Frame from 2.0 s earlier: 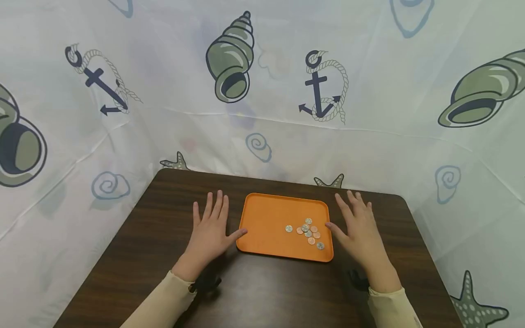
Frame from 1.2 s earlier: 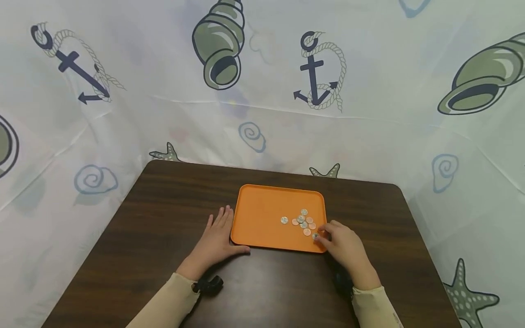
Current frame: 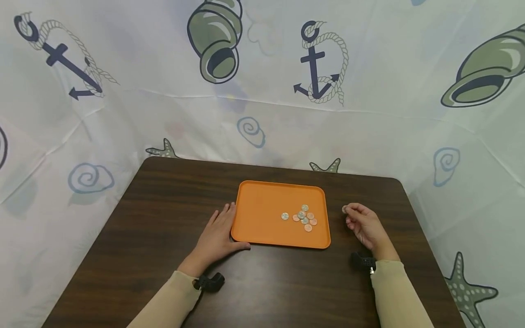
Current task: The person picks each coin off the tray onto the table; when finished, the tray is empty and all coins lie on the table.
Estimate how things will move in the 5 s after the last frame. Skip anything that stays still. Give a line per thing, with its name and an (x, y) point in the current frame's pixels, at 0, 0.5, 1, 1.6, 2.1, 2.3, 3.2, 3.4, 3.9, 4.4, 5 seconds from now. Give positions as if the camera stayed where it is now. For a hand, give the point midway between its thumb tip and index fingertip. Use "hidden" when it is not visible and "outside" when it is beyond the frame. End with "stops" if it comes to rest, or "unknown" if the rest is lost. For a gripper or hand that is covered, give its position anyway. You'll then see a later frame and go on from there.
silver coin: (345, 209) (339, 197) (334, 197) stops
copper coin: (310, 216) (310, 216) (310, 216) (310, 216) (309, 215) (310, 215) (324, 204) (328, 202) (345, 195) (342, 197) (341, 197)
right hand: (338, 209) (332, 197) (330, 194) (325, 200) (302, 213) (302, 214) (308, 212) (320, 202) (338, 196) stops

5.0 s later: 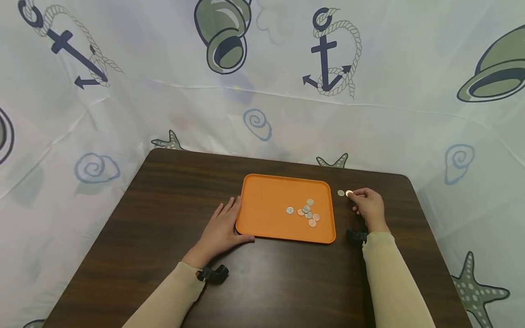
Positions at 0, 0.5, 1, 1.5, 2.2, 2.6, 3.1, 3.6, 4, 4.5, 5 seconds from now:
silver coin: (306, 210) (306, 210) (306, 210) (306, 210) (306, 211) (307, 212) (313, 206) (361, 193) (357, 195) stops
right hand: (342, 193) (342, 193) (347, 192) (317, 205) (298, 212) (300, 214) (308, 205) (354, 193) stops

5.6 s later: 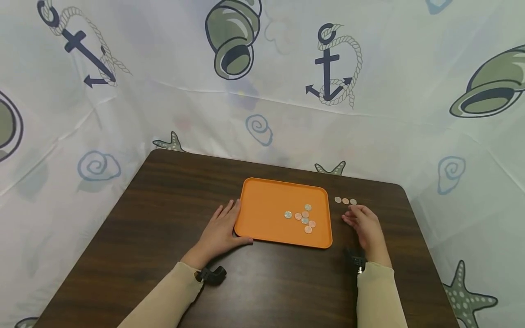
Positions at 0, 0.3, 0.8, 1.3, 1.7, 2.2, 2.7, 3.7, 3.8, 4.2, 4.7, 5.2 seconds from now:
copper coin: (312, 224) (312, 224) (312, 224) (312, 223) (312, 225) (315, 221) (341, 212) (360, 202) stops
right hand: (341, 206) (321, 211) (307, 220) (304, 223) (305, 225) (308, 223) (333, 211) (353, 201) (354, 202) (354, 202) (356, 202) (350, 209)

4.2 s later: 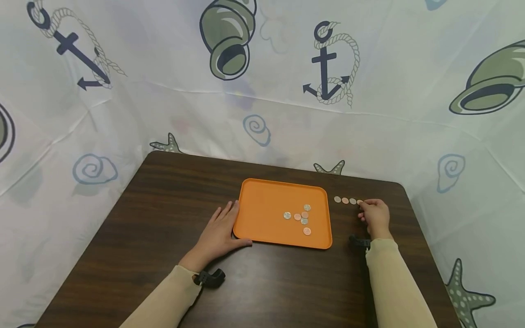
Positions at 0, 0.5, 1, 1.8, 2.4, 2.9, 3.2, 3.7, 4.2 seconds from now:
silver coin: (304, 220) (304, 220) (304, 220) (303, 221) (307, 224) (307, 225) (309, 223) (318, 213) (360, 204)
right hand: (354, 201) (356, 201) (349, 209) (302, 220) (301, 223) (301, 226) (302, 223) (311, 211) (353, 203)

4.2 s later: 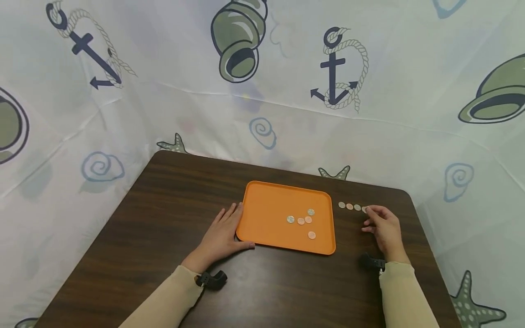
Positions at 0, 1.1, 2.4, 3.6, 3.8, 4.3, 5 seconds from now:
copper coin: (308, 220) (308, 220) (308, 220) (310, 223) (316, 221) (342, 213) (342, 215)
right hand: (358, 209) (365, 209) (307, 216) (303, 225) (310, 221) (335, 211) (335, 212)

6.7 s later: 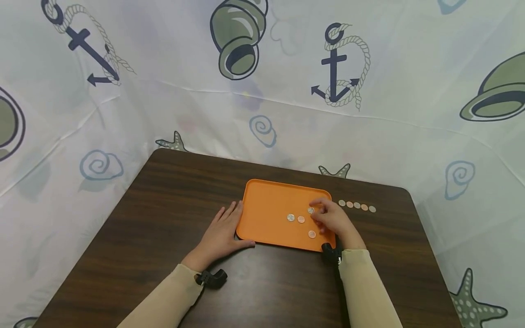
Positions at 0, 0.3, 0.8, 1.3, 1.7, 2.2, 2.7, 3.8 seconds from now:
silver coin: (311, 210) (312, 212) (314, 212) (352, 212) (353, 211) (354, 211) (349, 212) (348, 214)
right hand: (303, 211) (304, 214) (305, 214) (343, 210) stops

